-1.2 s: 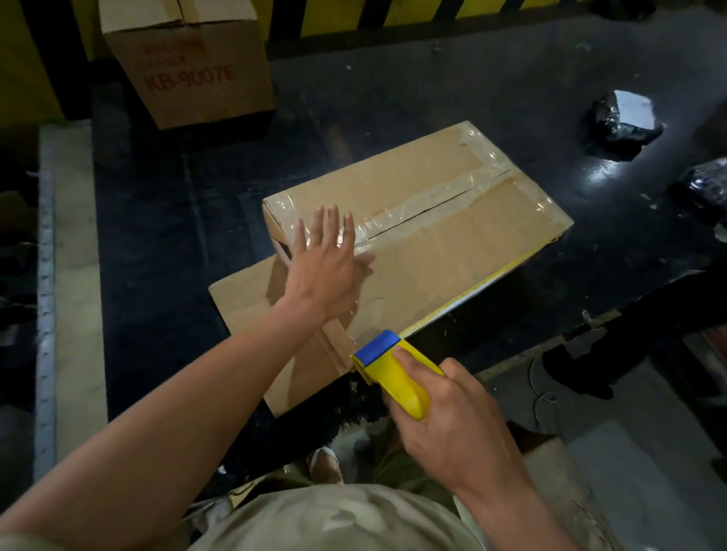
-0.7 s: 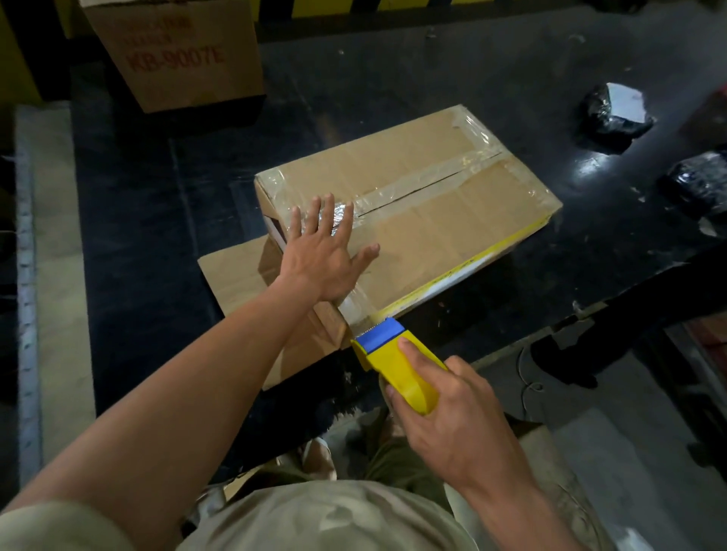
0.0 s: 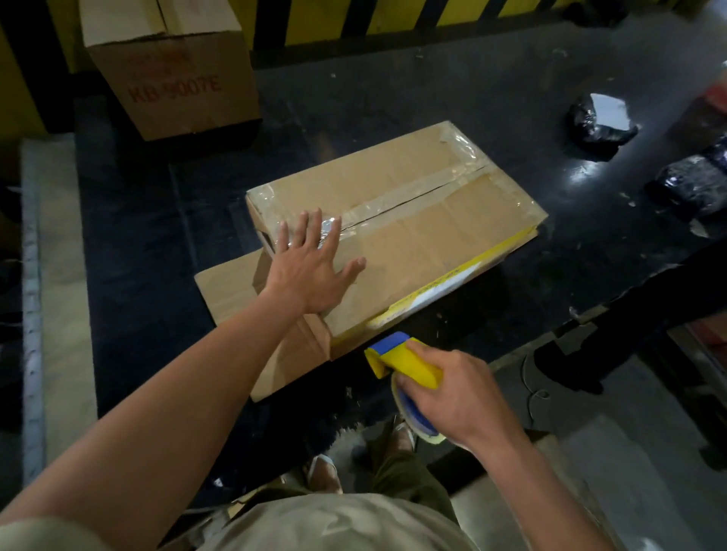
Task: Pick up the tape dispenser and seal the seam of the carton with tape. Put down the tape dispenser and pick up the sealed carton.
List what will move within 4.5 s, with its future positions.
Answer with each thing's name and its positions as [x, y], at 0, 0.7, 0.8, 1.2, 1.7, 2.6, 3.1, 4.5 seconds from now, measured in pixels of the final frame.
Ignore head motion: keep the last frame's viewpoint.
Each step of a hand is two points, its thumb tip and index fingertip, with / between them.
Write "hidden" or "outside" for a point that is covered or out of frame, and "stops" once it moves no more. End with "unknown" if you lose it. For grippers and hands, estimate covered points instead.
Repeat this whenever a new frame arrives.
yellow and blue tape dispenser: [407, 375] [519, 241] [548, 227] [565, 217] [532, 262] [555, 253] stops
long cardboard carton with yellow stripe: [389, 239] [389, 239] [389, 239] [389, 239] [389, 239] [389, 239] [371, 228] [333, 107]
left hand: [362, 255]/[337, 215] [444, 219]/[431, 189] [472, 212]/[458, 182] [521, 203]/[496, 174] [488, 207]/[467, 179] [458, 203]/[435, 184] [259, 231]/[217, 252] [141, 120]/[140, 137]
right hand: [399, 374]/[404, 338] [549, 223]/[559, 191] [579, 211]/[592, 191] [595, 198]/[607, 192] [569, 230]/[556, 247] [528, 206]/[540, 187] [438, 173]/[451, 165] [455, 60]/[447, 60]

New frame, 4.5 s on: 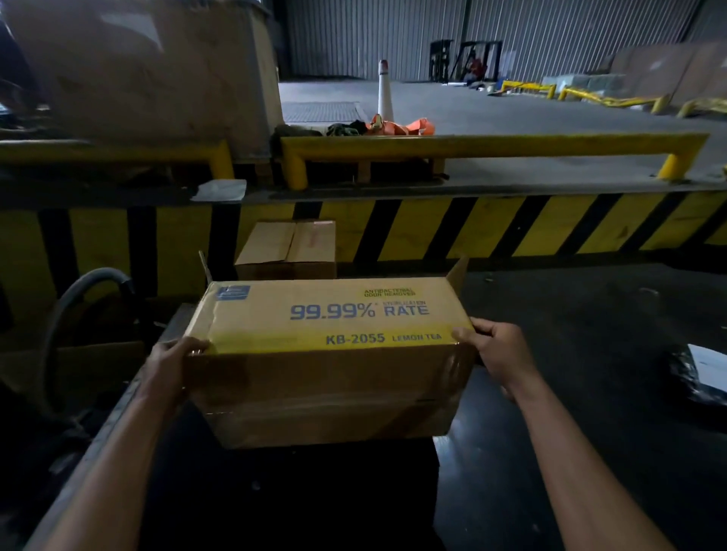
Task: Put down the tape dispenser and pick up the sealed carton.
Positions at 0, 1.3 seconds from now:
long cardboard carton with yellow stripe: [332, 358] [341, 372]
left hand: [203, 344]/[203, 349] [260, 423]/[209, 381]
right hand: [456, 329]/[455, 324] [440, 409]/[463, 371]

